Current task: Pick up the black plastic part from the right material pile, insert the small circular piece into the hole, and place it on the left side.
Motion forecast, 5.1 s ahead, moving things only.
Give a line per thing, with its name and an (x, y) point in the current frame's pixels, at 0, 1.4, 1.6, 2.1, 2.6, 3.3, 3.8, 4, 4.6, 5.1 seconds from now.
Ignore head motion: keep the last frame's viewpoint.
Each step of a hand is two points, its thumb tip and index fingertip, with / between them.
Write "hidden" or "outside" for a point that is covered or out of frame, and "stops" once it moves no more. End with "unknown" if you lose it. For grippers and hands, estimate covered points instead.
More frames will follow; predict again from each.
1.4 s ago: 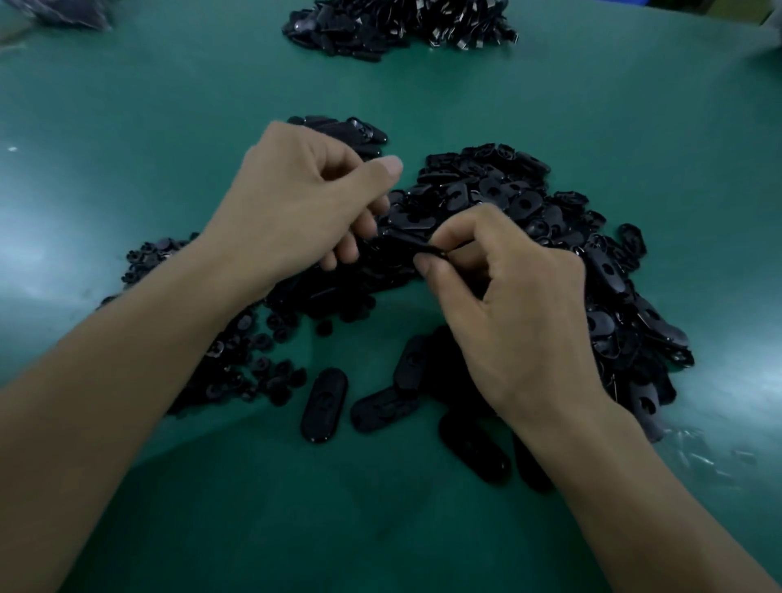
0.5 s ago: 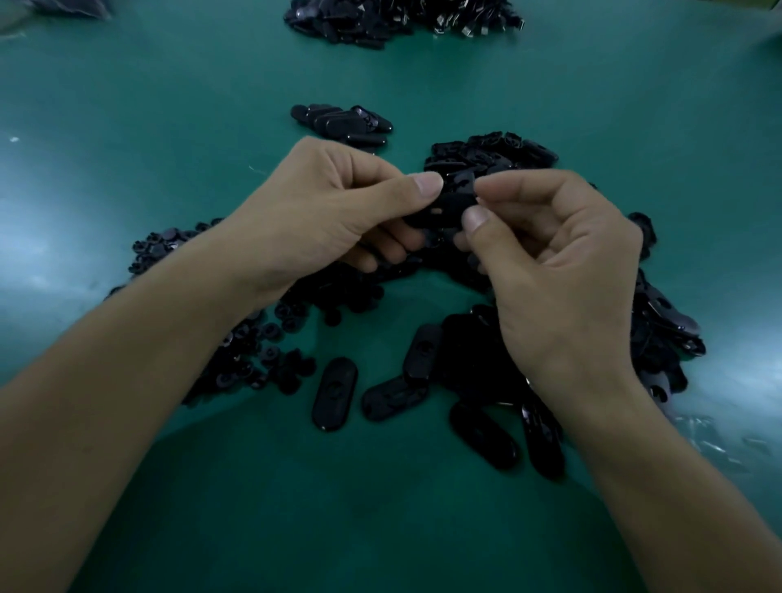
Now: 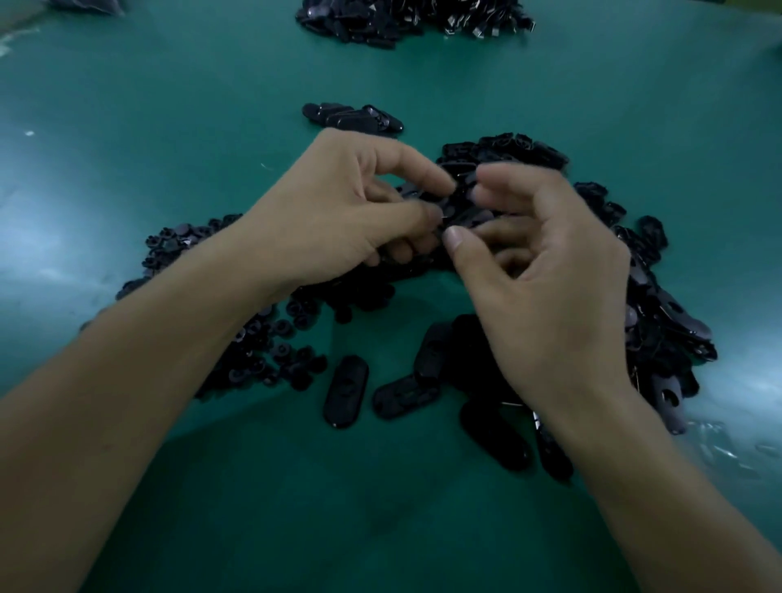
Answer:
black oval plastic part: (447, 208) (407, 179) (428, 202) (459, 220) (466, 222) (459, 233) (451, 218) (455, 213) (461, 220) (461, 224)
small black circular piece: hidden (429, 239) (459, 213) (472, 222) hidden hidden hidden hidden hidden hidden
left hand: (436, 209)/(450, 186) (418, 181)/(407, 171) (435, 209)/(423, 195) (443, 216)/(450, 202) (454, 220)/(458, 209) (453, 244)/(466, 219) (453, 235)/(467, 209) (458, 228)/(471, 196) (459, 230)/(469, 208) (461, 237)/(468, 212)
right hand: (452, 227)/(469, 176) (440, 243)/(428, 230) (466, 216)/(457, 200) (476, 218)/(512, 216) (470, 226)/(510, 225) (471, 238)/(499, 255) (473, 227)/(467, 204) (465, 226)/(471, 207) (473, 222)/(479, 211) (467, 234)/(478, 217)

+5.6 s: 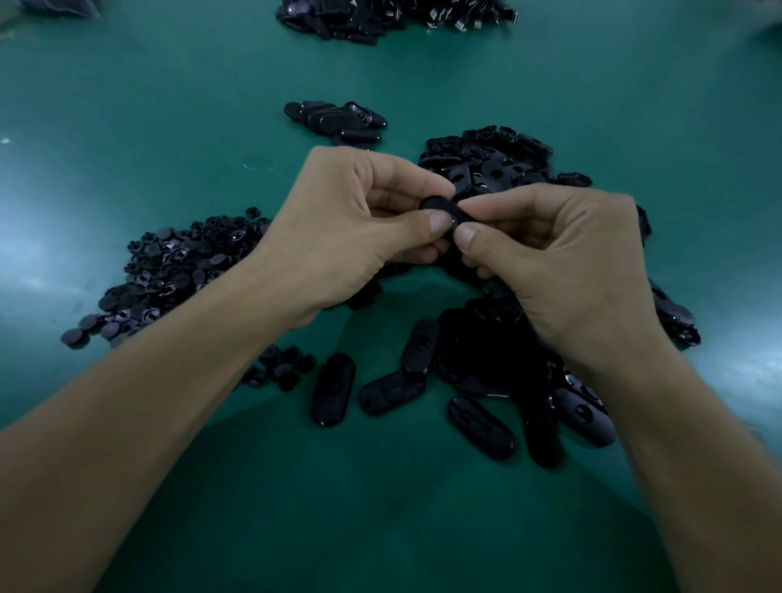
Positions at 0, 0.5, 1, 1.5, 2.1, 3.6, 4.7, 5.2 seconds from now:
black oval plastic part: (446, 214) (444, 225) (433, 208) (359, 147) (360, 138) stops
black oval plastic part: hidden hidden hidden (349, 273) (354, 278) (376, 165) (416, 197) (435, 200)
small black circular piece: hidden hidden hidden hidden hidden (367, 291) (449, 212) (455, 200)
left hand: (444, 228)/(453, 201) (442, 231)/(449, 213) (427, 211)/(431, 197) (358, 139)/(353, 134) (358, 107)/(355, 107) (386, 176)/(375, 151) (406, 196)/(399, 180) (426, 211)/(417, 188)
right hand: (451, 225)/(460, 202) (449, 230)/(454, 218) (454, 222)/(452, 186) (379, 283)/(383, 237) (370, 262)/(369, 268) (359, 295)/(373, 285) (454, 213)/(449, 201) (454, 200)/(459, 183)

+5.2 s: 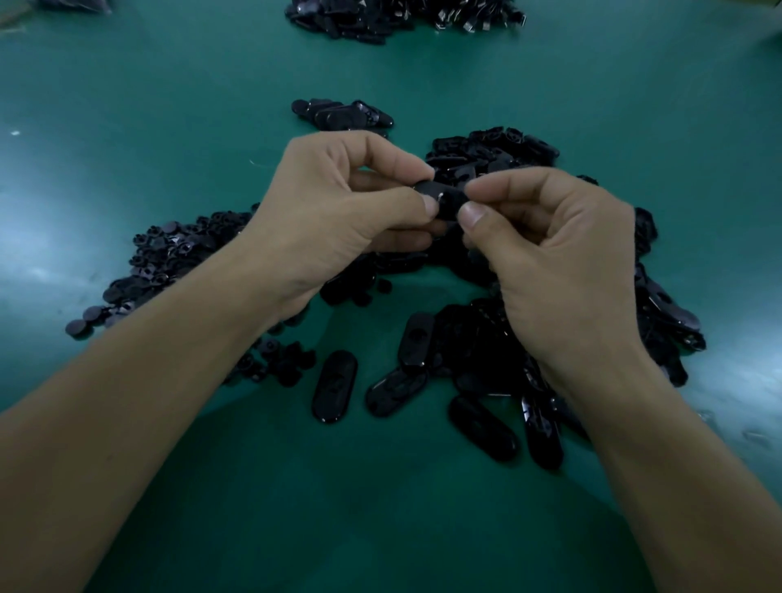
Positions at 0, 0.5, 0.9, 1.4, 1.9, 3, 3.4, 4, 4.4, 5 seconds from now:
black oval plastic part: (441, 200) (444, 205) (448, 210) (444, 223) (431, 221) (445, 216) (436, 215) (362, 148) (362, 140) hidden
black oval plastic part: hidden hidden hidden hidden hidden hidden hidden (351, 283) (365, 282) (400, 222)
left hand: (432, 211)/(423, 188) (435, 221)/(430, 193) (441, 222)/(441, 193) (447, 249)/(447, 215) (435, 240)/(423, 217) (447, 234)/(447, 209) (437, 226)/(437, 206) (361, 133)/(347, 126) (364, 133)/(341, 133) (380, 86)/(387, 119)
right hand: (461, 201)/(466, 183) (465, 203)/(448, 175) (464, 213)/(503, 192) (456, 227)/(506, 218) (448, 227)/(446, 210) (452, 226)/(462, 219) (454, 225)/(450, 206) (375, 279)/(375, 252) (358, 281)/(353, 264) (426, 212)/(405, 210)

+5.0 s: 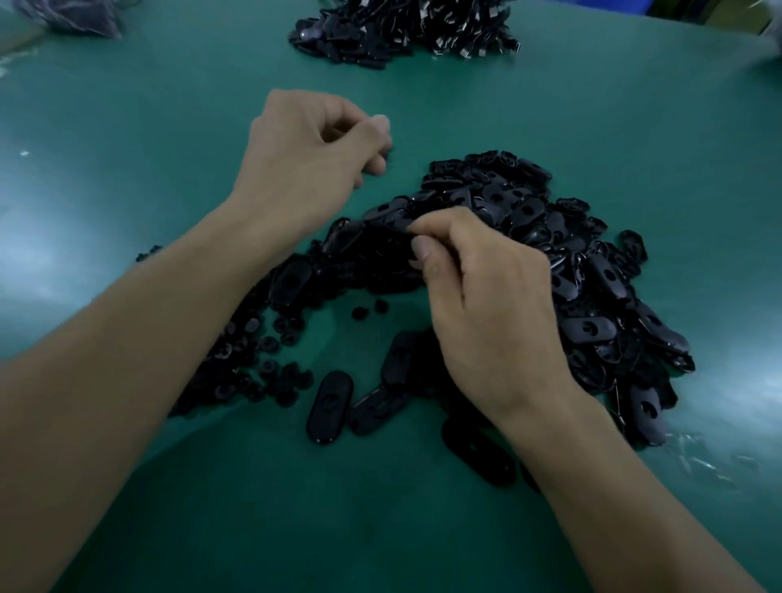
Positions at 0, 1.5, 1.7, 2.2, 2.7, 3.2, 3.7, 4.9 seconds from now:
black oval plastic part: (397, 243) (396, 202) (399, 202) (431, 228) (433, 234) (429, 244) (401, 223) (435, 240)
small black circular piece: (381, 306) (378, 301) (393, 278) (443, 223) (443, 227) hidden hidden hidden
left hand: (379, 114)/(386, 145) (381, 194)/(388, 185) (389, 203)/(391, 184) (427, 245)/(428, 212) (430, 251)/(433, 219) (437, 258)/(451, 235) (410, 230)/(417, 211) (436, 257)/(435, 229)
right hand: (422, 234)/(402, 231) (374, 292)/(378, 291) (400, 268)/(394, 275) (447, 215)/(435, 230) (449, 220)/(438, 241) (443, 234)/(431, 250) (423, 235)/(412, 210) (444, 248)/(451, 242)

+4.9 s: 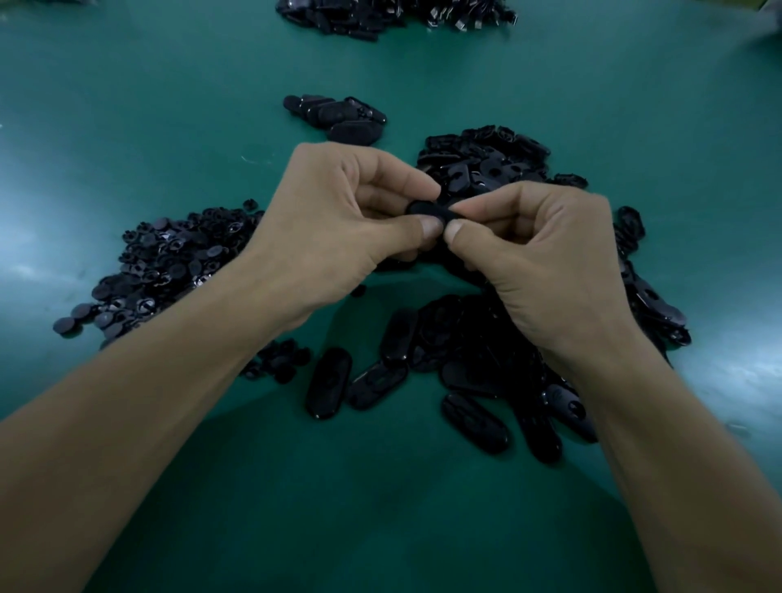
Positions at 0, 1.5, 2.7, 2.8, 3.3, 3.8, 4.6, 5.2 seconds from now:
black oval plastic part: (434, 214) (351, 132) (357, 127) stops
black oval plastic part: hidden (417, 245) (432, 207) (430, 201) (388, 148) (382, 154) (390, 173) (419, 177)
small black circular piece: (358, 290) (358, 290) (358, 290) (358, 290) (355, 287) (353, 285) (406, 214) (454, 193)
left hand: (435, 233)/(434, 204) (348, 110)/(342, 103) (416, 183)/(423, 189) (413, 179)/(420, 186) (374, 149)/(365, 162) (384, 178)/(356, 182) (407, 169)/(374, 147) (407, 158)/(403, 160)
right hand: (443, 223)/(450, 216) (407, 242)/(403, 213) (458, 192)/(436, 170) (461, 182)/(447, 166) (350, 283)/(357, 258) (346, 287)/(342, 260) (420, 213)/(404, 213) (447, 203)/(457, 178)

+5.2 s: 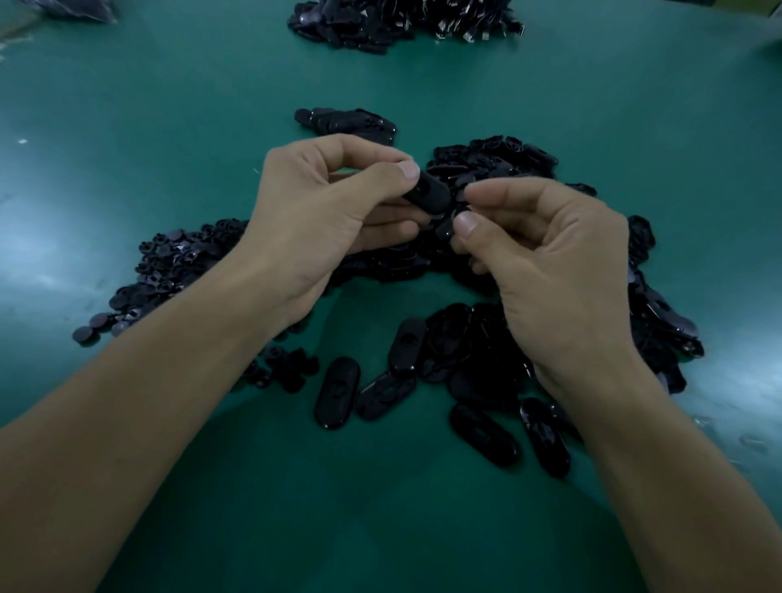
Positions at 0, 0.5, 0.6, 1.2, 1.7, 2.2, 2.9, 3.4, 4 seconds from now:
black oval plastic part: (425, 191) (438, 206) (437, 206) (454, 223) (451, 235) (429, 224) (441, 209) (445, 210) (443, 221)
left hand: (414, 173)/(409, 175) (424, 191)/(423, 192) (427, 192)/(426, 193) (447, 209)/(445, 206) (446, 258)/(450, 225) (444, 232)/(429, 211) (449, 235)/(448, 200) (449, 232)/(454, 200) (444, 234)/(451, 207)
right hand: (453, 216)/(462, 193) (454, 209)/(453, 196) (448, 214)/(446, 200) (464, 222)/(514, 213) (450, 240)/(510, 244) (453, 219)/(478, 221) (458, 216)/(461, 201) (453, 226)/(464, 214) (454, 232)/(461, 220)

